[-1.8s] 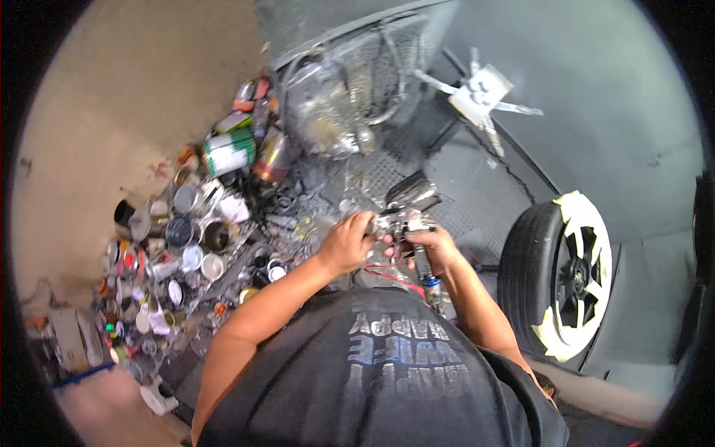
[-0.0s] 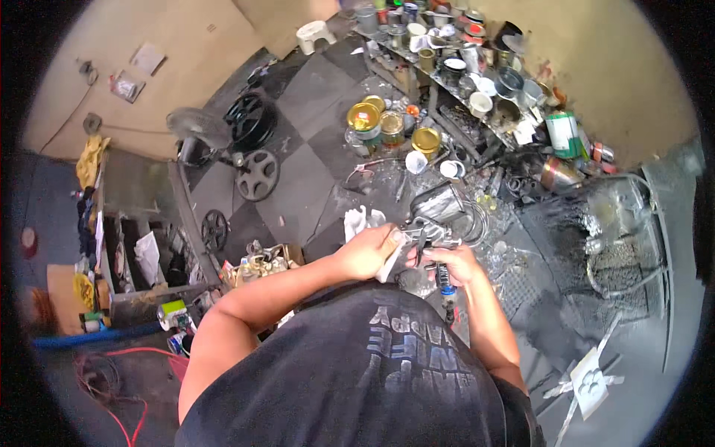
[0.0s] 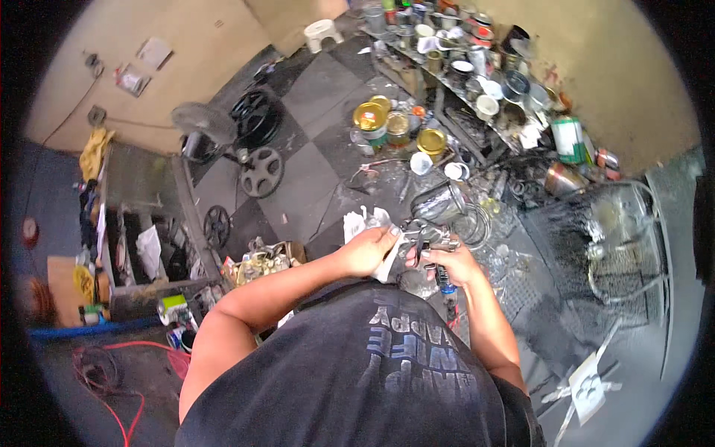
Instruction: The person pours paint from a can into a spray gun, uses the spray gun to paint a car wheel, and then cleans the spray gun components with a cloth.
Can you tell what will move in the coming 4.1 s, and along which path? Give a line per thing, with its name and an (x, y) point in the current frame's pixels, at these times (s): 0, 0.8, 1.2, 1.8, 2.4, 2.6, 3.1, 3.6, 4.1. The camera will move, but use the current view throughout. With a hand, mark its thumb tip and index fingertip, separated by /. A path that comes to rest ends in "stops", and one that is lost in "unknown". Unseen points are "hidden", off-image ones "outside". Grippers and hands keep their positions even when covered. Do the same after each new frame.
metal spray gun with cup: (431, 234) (303, 224) (291, 224) (271, 232) (289, 233) (278, 241) (322, 242) (350, 228) (357, 219)
white cloth: (374, 232) (300, 234) (296, 275) (280, 298) (280, 323) stops
red-ringed spray gun air cap: hidden hidden hidden hidden hidden (257, 256) (290, 245) (329, 234) (335, 226)
left hand: (400, 238)/(397, 244) (271, 244)/(276, 243) (258, 277)/(262, 270) (237, 309)/(237, 307) (249, 287)/(250, 285) (256, 256)/(258, 250) (315, 240)/(321, 242) (326, 224)/(334, 227) (328, 227)/(335, 219)
right hand: (425, 253)/(416, 246) (303, 238)/(302, 240) (287, 229)/(291, 227) (270, 239)/(274, 239) (288, 243)/(292, 234) (275, 254)/(277, 242) (317, 260)/(314, 247) (343, 244)/(342, 231) (350, 236)/(348, 226)

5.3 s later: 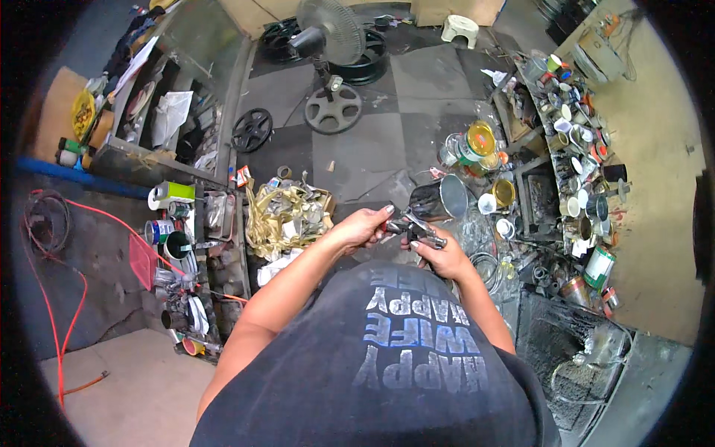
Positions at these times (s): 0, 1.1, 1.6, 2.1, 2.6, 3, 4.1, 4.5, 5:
metal spray gun with cup: (421, 225) (400, 217) (407, 226) (410, 225) (409, 227) (422, 232) (517, 298) (512, 300) (561, 350)
red-ringed spray gun air cap: (389, 225) (367, 217) (372, 224) (376, 223) (378, 224) (389, 222) (492, 270) (484, 272) (565, 329)
left hand: (389, 211)/(387, 231) (364, 214)/(368, 208) (368, 226)/(375, 216) (369, 222)/(376, 210) (372, 221)/(382, 222) (390, 222)/(396, 225) (507, 264)/(486, 270) (497, 267)/(482, 273) (469, 244)/(458, 244)
right hand: (414, 245)/(408, 225) (393, 238)/(388, 214) (399, 245)/(393, 225) (402, 246)/(397, 226) (402, 246)/(397, 227) (412, 250)/(407, 231) (508, 310)/(513, 287) (499, 315)/(510, 291) (558, 335)/(557, 335)

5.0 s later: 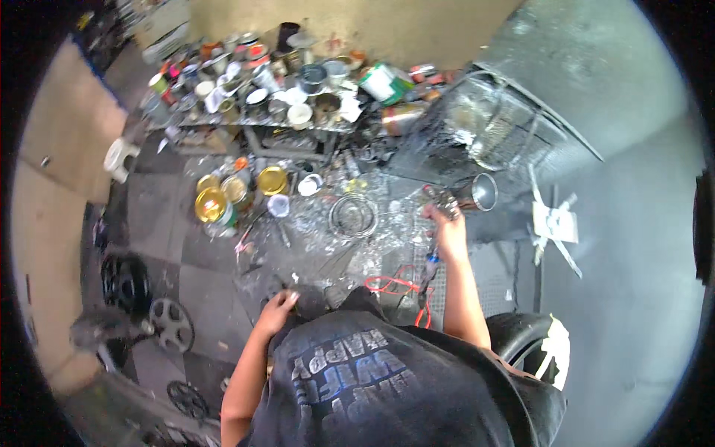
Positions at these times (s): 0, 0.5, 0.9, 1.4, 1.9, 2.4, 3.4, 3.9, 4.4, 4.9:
metal spray gun with cup: (452, 203) (507, 201) (499, 208) (373, 307) (384, 314) (428, 288) (398, 177) (314, 263) (321, 256) (325, 276)
green and white can with gold top: (214, 208) (214, 208) (214, 208) (214, 208) (214, 208) (214, 208) (214, 208) (214, 204) (218, 211) (240, 205)
red-ringed spray gun air cap: (429, 191) (485, 187) (481, 191) (343, 290) (349, 293) (412, 262) (380, 170) hidden hidden hidden
left hand: (296, 295)/(297, 296) (243, 335)/(242, 332) (220, 288)/(219, 286) (324, 294)/(332, 288) (344, 293)/(354, 291) (322, 294)/(318, 265) (225, 234)/(222, 237) (222, 218)/(214, 210) (219, 217)/(220, 215) (239, 210)/(241, 207)
right hand: (432, 207)/(432, 202) (489, 201)/(489, 200) (480, 213)/(481, 214) (357, 324)/(354, 314) (371, 331)/(367, 308) (408, 290)/(409, 281) (380, 183)/(384, 185) (305, 272)/(315, 268) (309, 265)/(322, 261) (322, 287)/(328, 279)

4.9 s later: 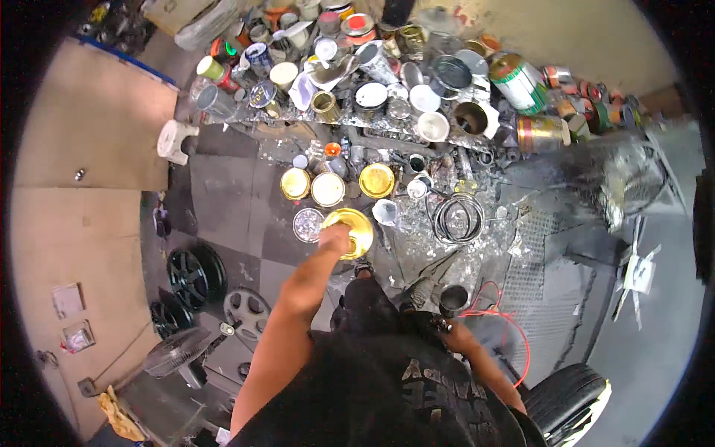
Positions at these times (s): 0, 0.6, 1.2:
metal spray gun with cup: (442, 321) (450, 328) (431, 334)
green and white can with gold top: (347, 234) (505, 271) (476, 276)
left hand: (346, 238)/(347, 231) (481, 288)/(482, 282) (459, 292)/(458, 283)
right hand: (439, 335)/(443, 321) (443, 342)/(438, 337) (428, 346)/(423, 346)

